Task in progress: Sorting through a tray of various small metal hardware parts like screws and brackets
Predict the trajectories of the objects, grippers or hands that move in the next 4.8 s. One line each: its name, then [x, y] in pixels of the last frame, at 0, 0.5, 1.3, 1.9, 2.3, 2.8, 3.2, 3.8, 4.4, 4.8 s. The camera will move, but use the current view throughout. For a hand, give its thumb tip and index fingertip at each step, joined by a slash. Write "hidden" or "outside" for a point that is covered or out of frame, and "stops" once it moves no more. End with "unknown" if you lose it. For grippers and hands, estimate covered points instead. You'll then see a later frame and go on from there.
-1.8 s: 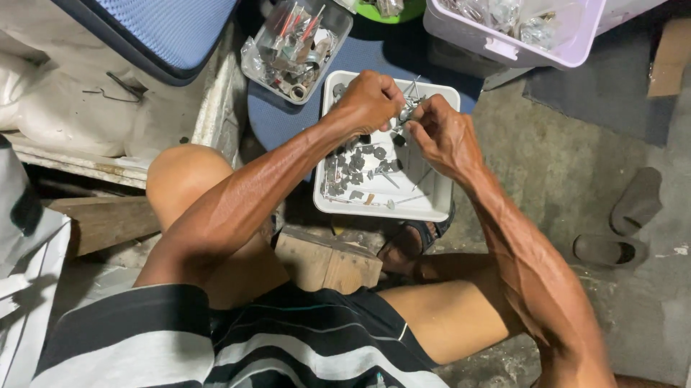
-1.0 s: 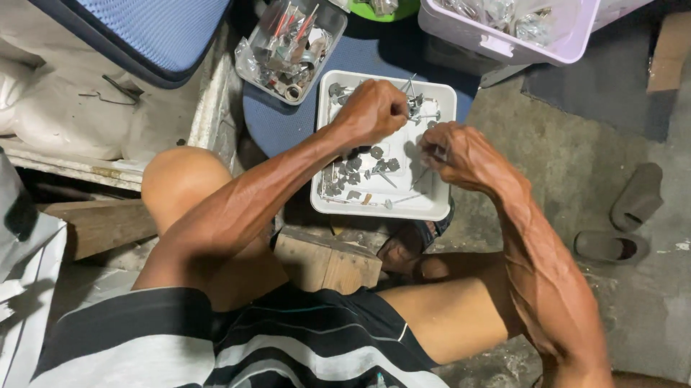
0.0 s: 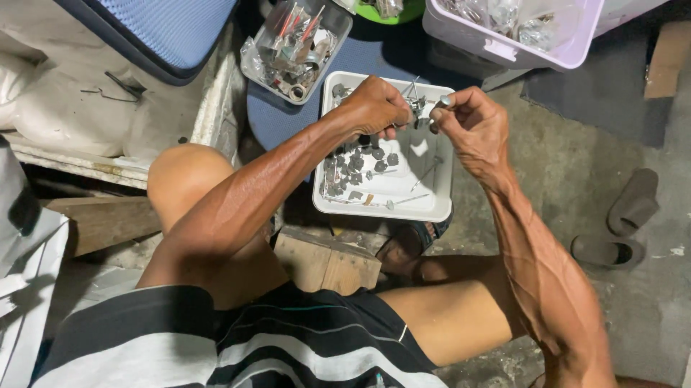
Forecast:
silver roofing nail: [443, 102] [435, 106] [425, 105] [419, 116] hidden hidden hidden hidden hidden hidden
silver roofing nail: hidden hidden hidden hidden hidden [435, 132] [445, 113] [418, 115] [411, 115] hidden
left hand: [404, 120]/[407, 118] [409, 119]/[410, 116] [417, 116]/[417, 113] [414, 108]/[411, 111] [382, 107]/[385, 121] [378, 148]/[379, 150] [403, 134]/[403, 136] [406, 122]/[409, 119] [404, 110]/[404, 112] [374, 98]/[377, 114]
right hand: [435, 114]/[441, 107] [431, 114]/[438, 106] [420, 114]/[420, 106] [423, 115]/[423, 107] [380, 173]/[381, 173] [429, 139]/[439, 127] [439, 122]/[444, 103] [416, 122]/[420, 104] [410, 117]/[421, 105] [372, 154]/[364, 149]

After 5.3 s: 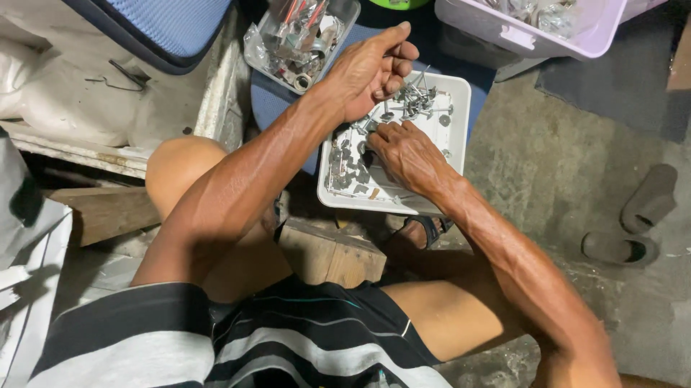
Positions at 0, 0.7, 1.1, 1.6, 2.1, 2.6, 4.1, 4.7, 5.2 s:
silver roofing nail: hidden [439, 117] [438, 118] [421, 122] [413, 115] [417, 108] hidden hidden hidden
left hand: [407, 25]/[414, 55] [369, 149]/[375, 148] [371, 142]/[373, 147] [399, 126]/[405, 124] [407, 119]/[409, 113] [410, 105]/[408, 104] [366, 113]/[370, 120] [352, 79]/[362, 100] [357, 73]/[363, 92]
right hand: [386, 148]/[381, 151] [445, 136]/[434, 113] [441, 128]/[438, 117] [431, 122]/[430, 118] [418, 121]/[421, 111] [415, 113]/[419, 87] [447, 131]/[448, 119] [424, 130]/[420, 131] [371, 133]/[365, 104]

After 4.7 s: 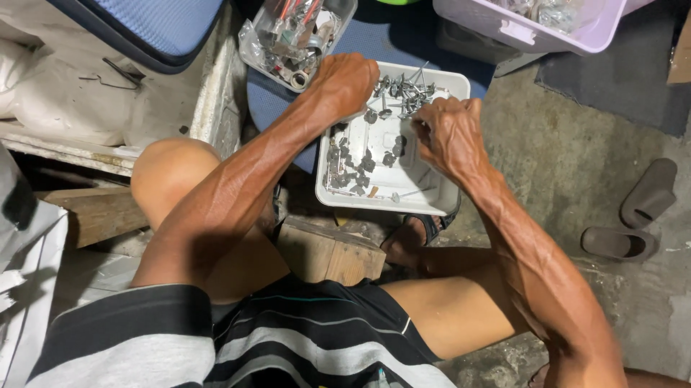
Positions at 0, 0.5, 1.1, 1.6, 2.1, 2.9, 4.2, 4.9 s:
silver roofing nail: hidden hidden hidden [438, 109] [426, 119] [417, 115] hidden hidden
left hand: [350, 75]/[360, 96] [355, 68]/[361, 88] [357, 73]/[364, 90] [372, 121]/[373, 118] [398, 109]/[397, 112] [409, 101]/[406, 105] [336, 98]/[356, 109] [401, 142]/[401, 146]
right hand: [423, 126]/[419, 127] [369, 129]/[363, 100] [403, 105]/[390, 100] [444, 112]/[438, 100] [429, 115]/[424, 115] [422, 118]/[419, 105] [436, 119]/[436, 113] [440, 111]/[439, 111]

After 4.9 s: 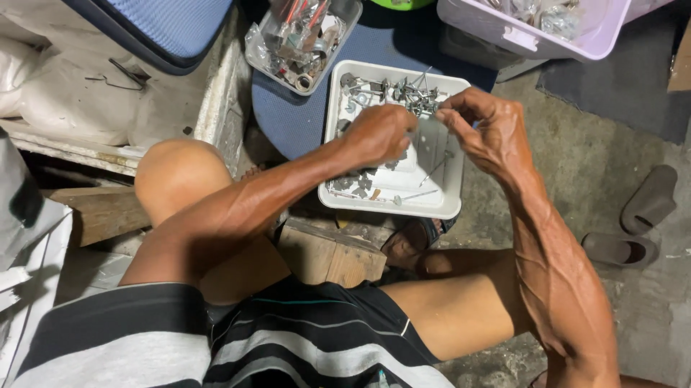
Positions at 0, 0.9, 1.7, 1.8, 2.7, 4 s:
silver roofing nail: [438, 112] [436, 122] [418, 135] [417, 135] hidden hidden
left hand: [403, 145]/[403, 149] [395, 159]/[395, 162] [402, 124]/[406, 125] [401, 121]/[406, 123] [362, 64]/[373, 88] [401, 123]/[401, 123]
right hand: [442, 115]/[441, 114] [438, 120]/[433, 121] [427, 144]/[419, 139] [428, 145]/[423, 136] [447, 133]/[458, 119] [419, 138]/[422, 116]

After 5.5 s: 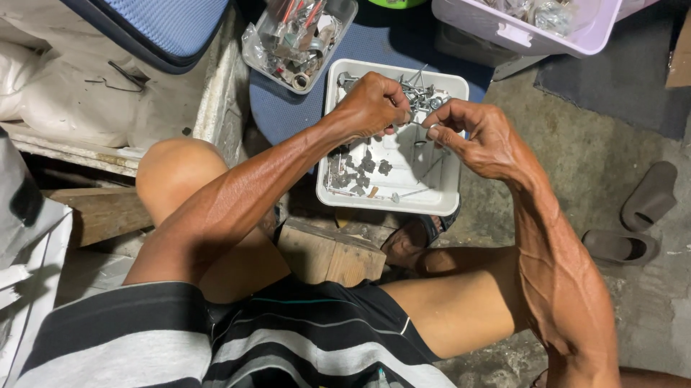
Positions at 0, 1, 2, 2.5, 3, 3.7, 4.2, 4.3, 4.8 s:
left hand: [401, 117]/[407, 113] [345, 80]/[357, 96] [392, 134]/[385, 144] [366, 160]/[363, 163] [390, 121]/[395, 119] [399, 124]/[407, 122] [406, 113]/[412, 111] [406, 110]/[414, 107] [424, 123]/[429, 121]
right hand: [432, 134]/[425, 125] [442, 129]/[451, 117] [414, 135]/[424, 127] [425, 149]/[426, 140] [424, 147]/[422, 135] [424, 151]/[418, 140] [421, 146]/[418, 110] [423, 142]/[420, 104] [429, 134]/[426, 121]

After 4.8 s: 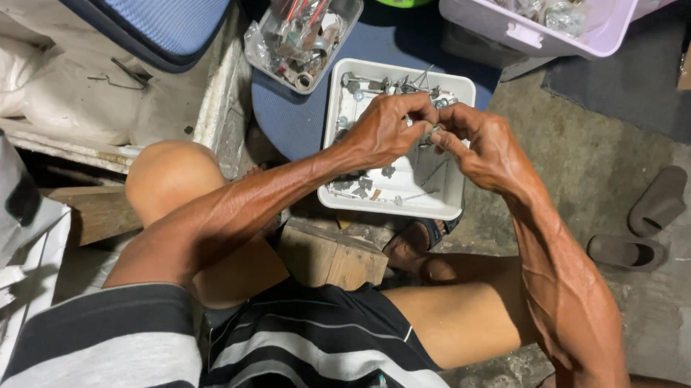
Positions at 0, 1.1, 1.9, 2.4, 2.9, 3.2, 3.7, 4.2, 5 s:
silver roofing nail: hidden hidden hidden hidden hidden [403, 115] [448, 124] [423, 147] [415, 134]
small dark gray washer: hidden hidden hidden hidden hidden hidden [397, 163] [395, 146] [392, 117]
left hand: [427, 128]/[432, 126] [367, 380]/[444, 363] [356, 74]/[357, 84] [346, 68]/[356, 89] [404, 107]/[387, 109] [416, 101]/[408, 107] [392, 168]/[402, 168] [392, 142]/[394, 141] [387, 123]/[392, 112]
right hand: [433, 139]/[430, 126] [421, 116]/[413, 104] [432, 115]/[429, 115] [429, 125]/[433, 116] [395, 149]/[413, 118] [403, 125]/[417, 116] [449, 127]/[450, 131] [427, 155]/[429, 149] [420, 144]/[415, 131]

